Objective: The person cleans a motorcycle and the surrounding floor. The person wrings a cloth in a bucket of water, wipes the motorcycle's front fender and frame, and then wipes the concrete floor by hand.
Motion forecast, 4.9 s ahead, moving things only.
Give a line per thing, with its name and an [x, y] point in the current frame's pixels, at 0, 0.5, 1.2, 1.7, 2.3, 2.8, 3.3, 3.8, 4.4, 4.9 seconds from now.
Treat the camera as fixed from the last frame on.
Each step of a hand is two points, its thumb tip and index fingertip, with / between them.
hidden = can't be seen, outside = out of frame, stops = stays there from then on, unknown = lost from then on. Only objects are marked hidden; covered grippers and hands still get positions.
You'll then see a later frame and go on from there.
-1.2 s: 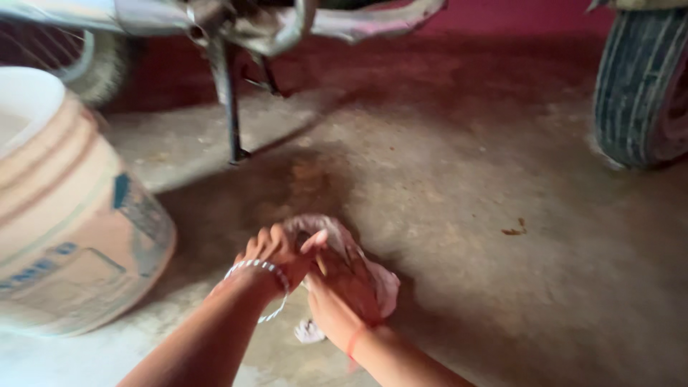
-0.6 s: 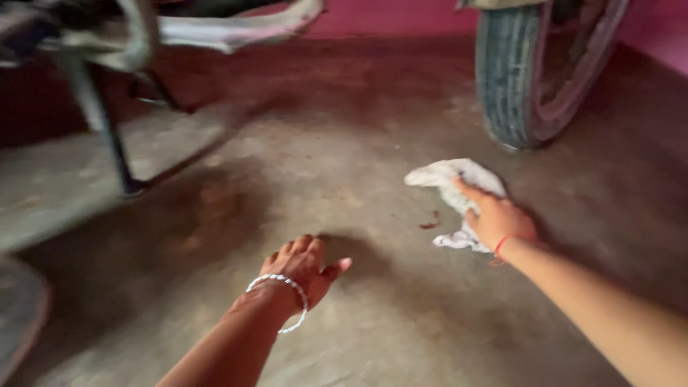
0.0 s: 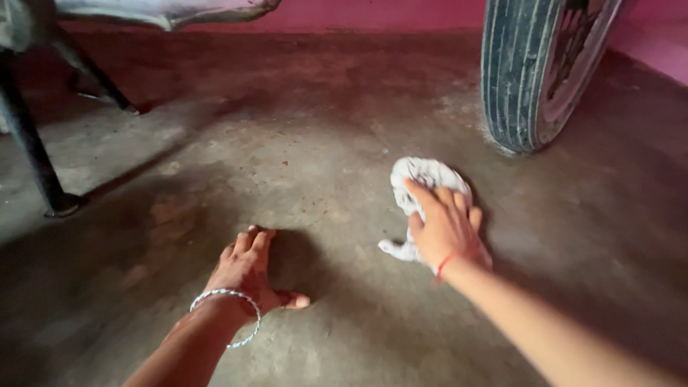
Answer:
white cleaning cloth: [430, 202] [486, 162] [279, 150] [477, 134] [285, 147] [462, 127] [235, 130] [392, 112] [240, 147] [176, 285]
left hand: [302, 308]/[270, 228] [285, 277]/[260, 206] [266, 253]/[239, 206] [335, 208]/[303, 170] [322, 214]/[292, 174] [326, 210]/[298, 173] [333, 208]/[304, 173] [331, 207]/[300, 170] [310, 211]/[293, 179] [91, 239]/[103, 225]
right hand: [416, 220]/[411, 185] [457, 168]/[471, 142] [276, 153]/[273, 141] [468, 137]/[473, 127] [308, 164]/[280, 152] [434, 128]/[443, 115] [243, 160]/[215, 152] [383, 121]/[382, 102] [253, 166]/[218, 157] [143, 325]/[79, 348]

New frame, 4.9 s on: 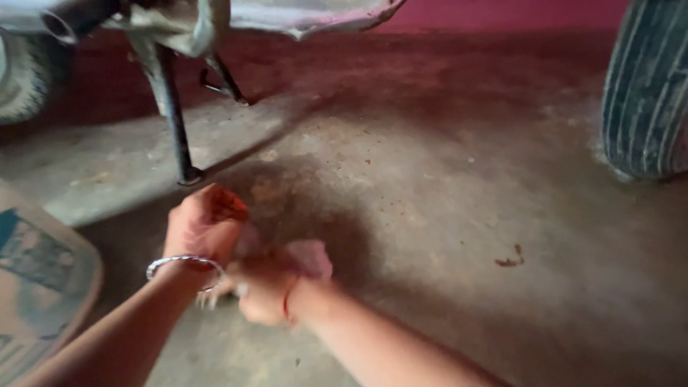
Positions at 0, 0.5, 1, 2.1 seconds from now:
white cleaning cloth: [282, 267] [437, 192] [428, 249] outside
left hand: [228, 219]/[237, 208] [331, 234]/[315, 210] [328, 234]/[304, 226] outside
right hand: [256, 296]/[211, 304] [469, 220]/[434, 199] [393, 268]/[393, 233] unknown

